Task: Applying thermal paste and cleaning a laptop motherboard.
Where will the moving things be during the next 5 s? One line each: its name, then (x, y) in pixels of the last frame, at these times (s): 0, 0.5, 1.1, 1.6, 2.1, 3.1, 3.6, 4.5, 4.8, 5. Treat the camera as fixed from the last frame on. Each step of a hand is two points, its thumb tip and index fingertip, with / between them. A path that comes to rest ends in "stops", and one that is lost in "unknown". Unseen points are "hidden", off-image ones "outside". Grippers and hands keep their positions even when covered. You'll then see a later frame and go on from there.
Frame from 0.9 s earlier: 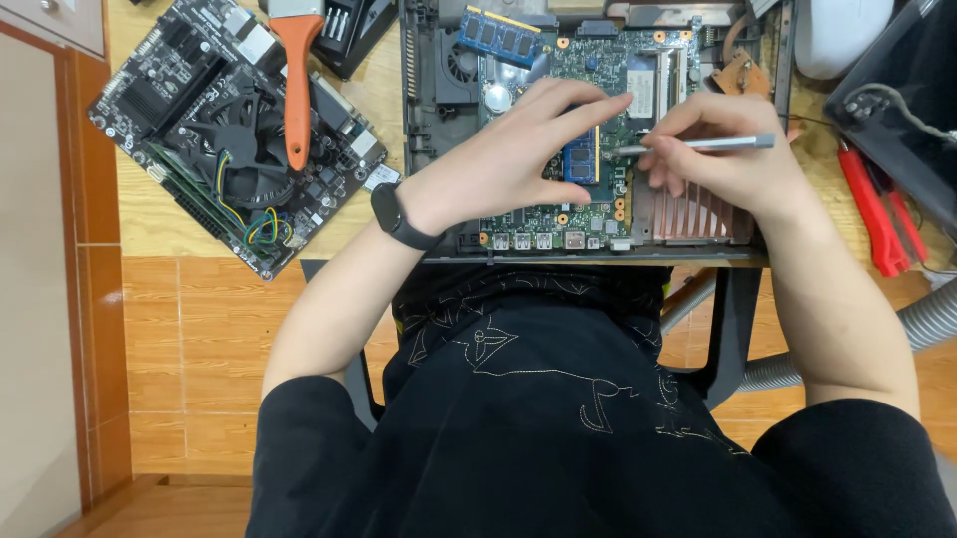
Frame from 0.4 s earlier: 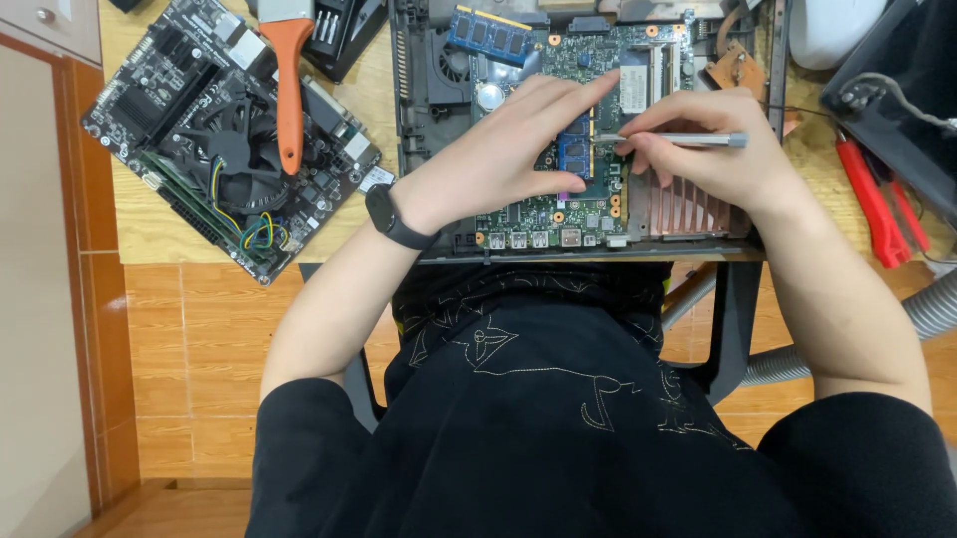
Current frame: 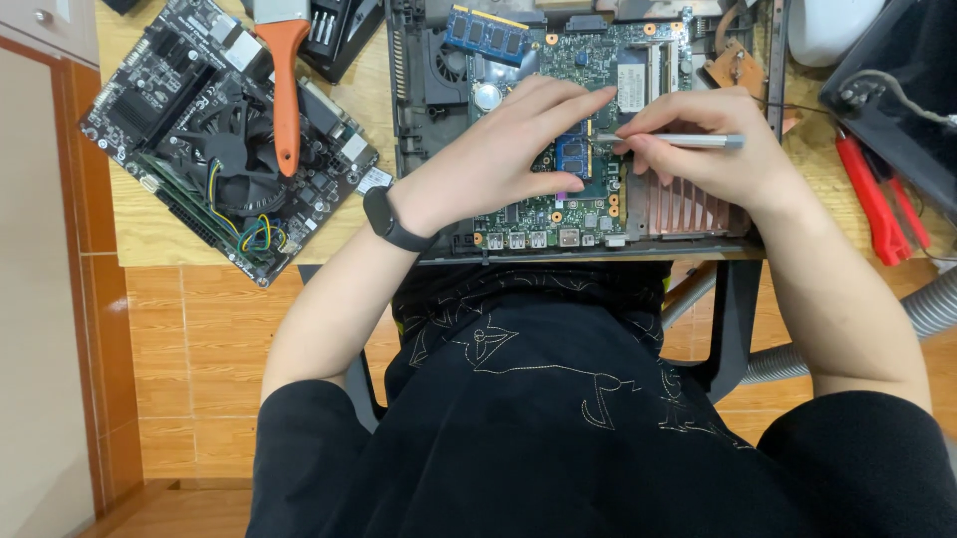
left hand: (577, 192)/(613, 89) (578, 191)/(611, 92) (576, 184)/(580, 99) stops

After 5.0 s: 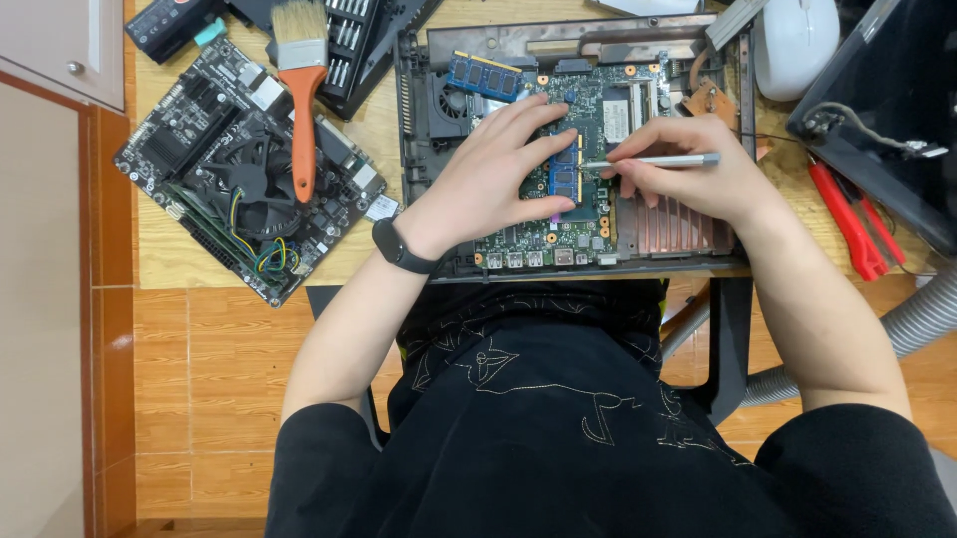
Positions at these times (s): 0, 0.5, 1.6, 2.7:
silver precision screwdriver: (652, 161) (651, 162) (651, 166) (683, 147)
blue laptop RAM module: (565, 169) (564, 168) (564, 169) (585, 191)
left hand: (568, 207)/(571, 132) (569, 209)/(571, 134) (568, 207)/(571, 132) (571, 211)/(578, 170)
right hand: (626, 168)/(616, 161) (625, 167)/(615, 163) (624, 169)/(614, 164) (657, 138)/(650, 137)

